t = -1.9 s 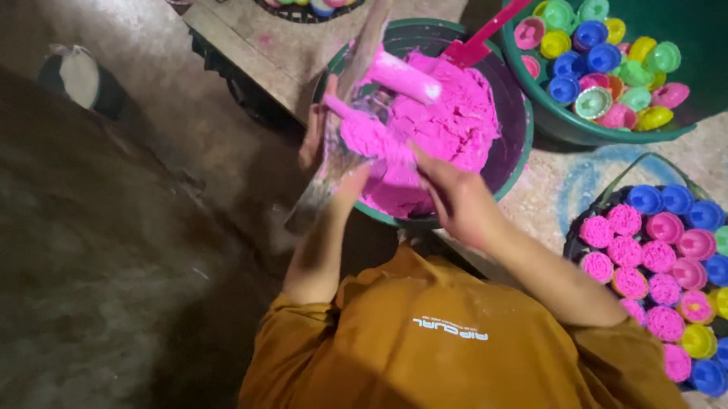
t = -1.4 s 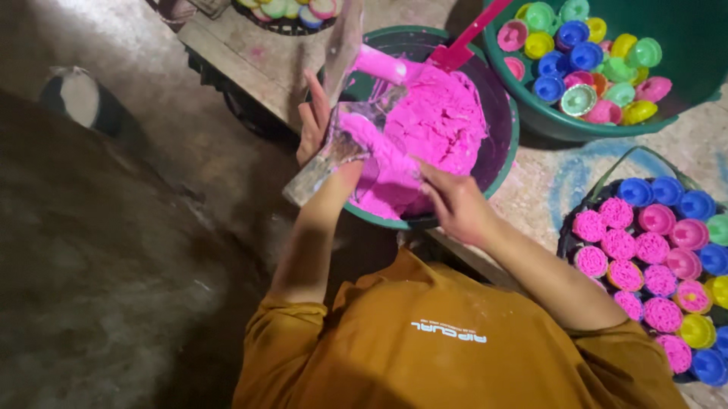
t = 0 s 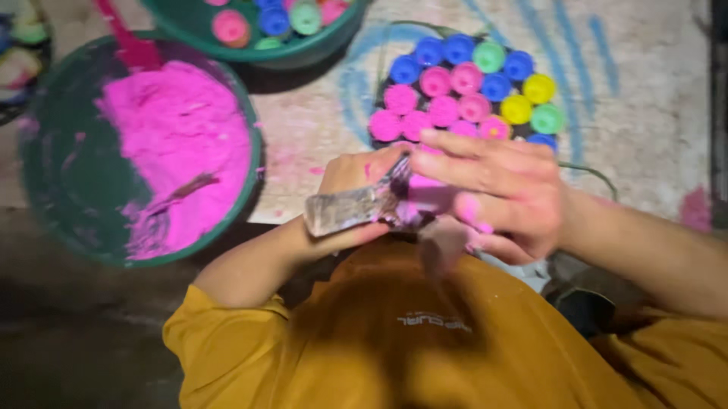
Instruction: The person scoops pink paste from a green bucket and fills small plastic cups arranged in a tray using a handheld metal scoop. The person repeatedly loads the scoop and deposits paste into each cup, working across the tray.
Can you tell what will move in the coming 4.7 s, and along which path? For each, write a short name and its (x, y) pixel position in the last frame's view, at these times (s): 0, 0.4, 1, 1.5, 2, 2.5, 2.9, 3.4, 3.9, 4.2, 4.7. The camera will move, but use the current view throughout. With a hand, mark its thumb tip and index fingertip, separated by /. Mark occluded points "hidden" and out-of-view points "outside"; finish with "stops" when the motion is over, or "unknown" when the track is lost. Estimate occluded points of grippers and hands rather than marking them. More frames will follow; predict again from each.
wooden press base with brass tube: (387, 199) (493, 146) (589, 180) (567, 184) (562, 180) (564, 172) (574, 169) (577, 165) (569, 160) (545, 148) (524, 139)
wooden press plunger: (441, 222) (585, 119) (641, 166) (607, 174) (595, 169) (599, 163) (610, 161) (613, 162) (606, 149) (576, 131) (548, 125)
left hand: (408, 224)/(419, 165) (530, 187)/(544, 132) (553, 95)/(578, 83) (538, 98)/(555, 96) (536, 95)/(554, 95) (543, 87)/(561, 87) (550, 80)/(569, 83) (540, 116)/(543, 140) (535, 71)/(547, 70) (498, 45)/(520, 63) (484, 50)/(495, 68)
right hand: (469, 219)/(482, 191) (663, 172)/(570, 149) (680, 196)/(624, 221) (634, 197)/(607, 239) (626, 196)/(600, 236) (625, 188)/(599, 229) (631, 181)/(603, 220) (643, 192)/(609, 212) (639, 184)/(594, 206) (599, 150)/(582, 197) (577, 139)/(577, 167)

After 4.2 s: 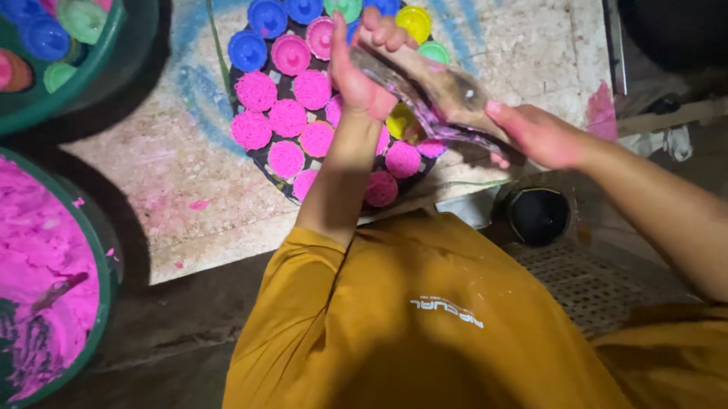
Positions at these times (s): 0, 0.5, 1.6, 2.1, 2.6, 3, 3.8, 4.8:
wooden press base with brass tube: (430, 123) (408, 113) (411, 107) (421, 104) (460, 75) (482, 102) (501, 109) (402, 160)
wooden press plunger: (457, 94) (429, 90) (430, 78) (444, 79) (486, 63) (513, 94) (530, 97) (361, 125)
left hand: (333, 13)/(368, 31) (325, 15)/(348, 35) (330, 6)/(351, 23) (337, 22)/(367, 23) (384, 130)/(405, 91) (381, 141)/(385, 131) (381, 156)/(400, 127) (414, 216)/(419, 187)
right hand: (489, 107)/(487, 154) (463, 101)/(475, 124) (464, 89)/(475, 115) (478, 96)/(486, 124) (511, 89)/(483, 123) (529, 134)/(490, 138) (539, 141)/(497, 150) (424, 169)/(418, 226)

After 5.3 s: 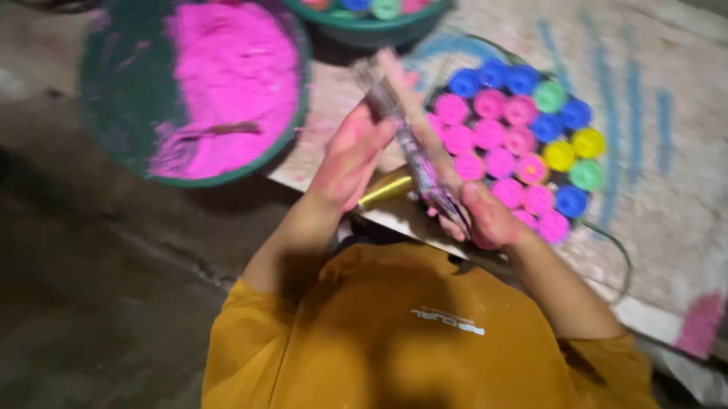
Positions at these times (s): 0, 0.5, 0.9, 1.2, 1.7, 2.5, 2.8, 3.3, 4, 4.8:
wooden press base with brass tube: (419, 170) outside (164, 13) (152, 12) (128, 188) (86, 200) (236, 167) (216, 161) (223, 165) (175, 206)
wooden press plunger: (438, 153) outside outside outside (135, 183) (243, 135) (279, 103) (268, 91) (271, 97) (198, 118)
left hand: (376, 120)/(388, 73) outside outside (131, 56)/(114, 41) (152, 178)/(155, 149) (171, 209)/(188, 190) (252, 197)/(263, 180) (237, 193)/(243, 171) (242, 198)/(247, 173) (182, 159)/(129, 131)
right hand: (469, 181)/(427, 204) outside (195, 8)/(236, 7) (199, 8)/outside (158, 185)/(142, 93) (286, 93)/(277, 75) (259, 65)/(231, 23) (286, 103)/(252, 139) (291, 116)/(255, 135) (355, 98)/(342, 106)

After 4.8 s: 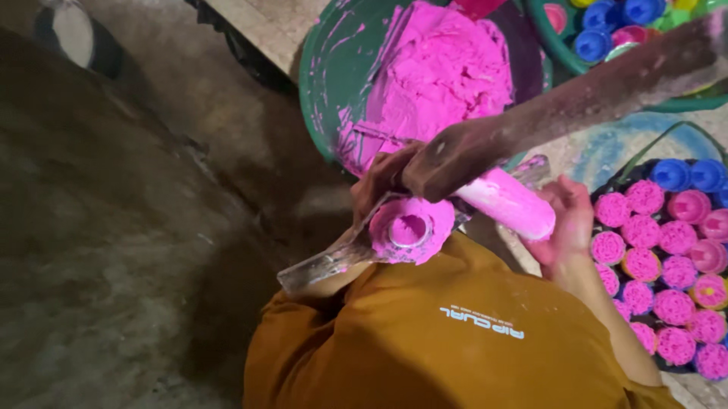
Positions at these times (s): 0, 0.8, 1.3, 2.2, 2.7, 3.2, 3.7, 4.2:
wooden press base with brass tube: (407, 229) (324, 208) (314, 204) (337, 161) (335, 135) (326, 123) (331, 118) (358, 126)
wooden press plunger: (478, 165) (323, 136) (297, 130) (330, 91) (339, 66) (325, 56) (327, 46) (392, 51)
wooden-handled knife: (381, 135) (381, 135) (381, 135) (381, 135) (381, 135) (390, 144) (396, 151) (462, 163)
left hand: (430, 188)/(407, 146) (355, 185)/(335, 154) (347, 193)/(334, 179) (369, 147)/(355, 135) (358, 118)/(325, 91) (351, 107)/(323, 80) (352, 107)/(332, 82) (358, 111)/(337, 64)
right hand: (566, 178)/(538, 173) (511, 207)/(488, 159) (561, 198)/(516, 166) (571, 235)/(557, 223) (494, 168)/(490, 144) (418, 154)/(417, 118) (435, 173)/(425, 166) (542, 174)/(515, 169)

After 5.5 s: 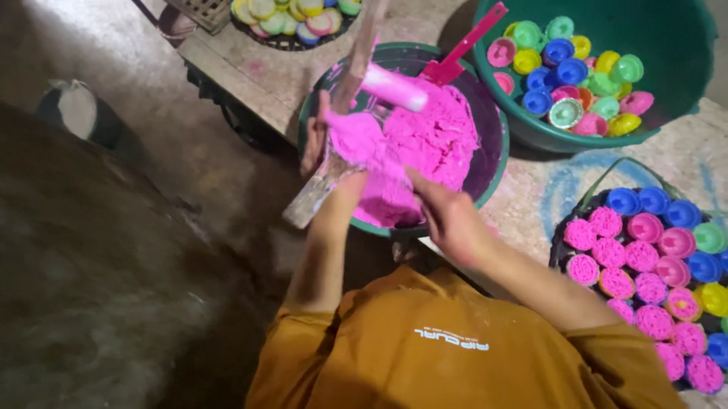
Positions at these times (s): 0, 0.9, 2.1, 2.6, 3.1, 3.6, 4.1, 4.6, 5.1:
wooden press base with brass tube: (353, 142) (349, 120) (361, 193) (351, 158) (342, 130) (299, 168) (350, 131) (276, 127) (540, 243)
wooden press plunger: (364, 70) (340, 51) (416, 148) (373, 77) (341, 59) (352, 102) (370, 52) (246, 44) outside
wooden-handled knife: (392, 168) (397, 178) (395, 196) (398, 168) (391, 183) (440, 85) (415, 126) (417, 113) (405, 145)
left hand: (372, 142)/(345, 108) (373, 129)/(333, 91) (396, 180)/(391, 150) (371, 142)/(346, 114) (359, 141)/(330, 106) (330, 199)/(328, 159) (380, 156)/(375, 130) (324, 144)/(316, 130) (546, 278)/(564, 258)
right hand: (426, 203)/(409, 165) (439, 197)/(429, 170) (432, 202)/(426, 188) (429, 199)/(414, 165) (425, 205)/(413, 180) (498, 109)/(474, 83) (431, 146)/(425, 127) (445, 156)/(432, 123) outside

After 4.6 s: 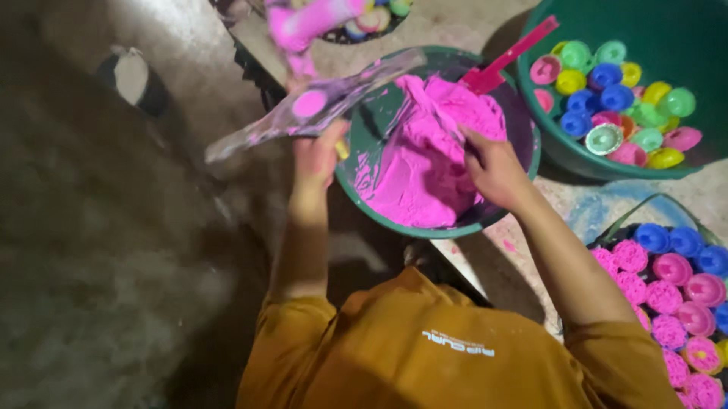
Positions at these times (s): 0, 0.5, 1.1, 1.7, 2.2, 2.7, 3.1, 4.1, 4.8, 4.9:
wooden press base with brass tube: (311, 106) (545, 254) outside outside outside outside outside outside (723, 312) (717, 311)
wooden press plunger: (298, 25) outside outside outside outside outside outside outside outside outside
wooden-handled knife: (446, 119) (430, 148) stops
left hand: (352, 128)/(347, 114) (546, 288)/(568, 273) outside outside outside outside outside outside (722, 213)/(727, 229) (718, 213)/(724, 229)
right hand: (465, 158)/(457, 125) outside outside outside outside outside outside outside outside outside

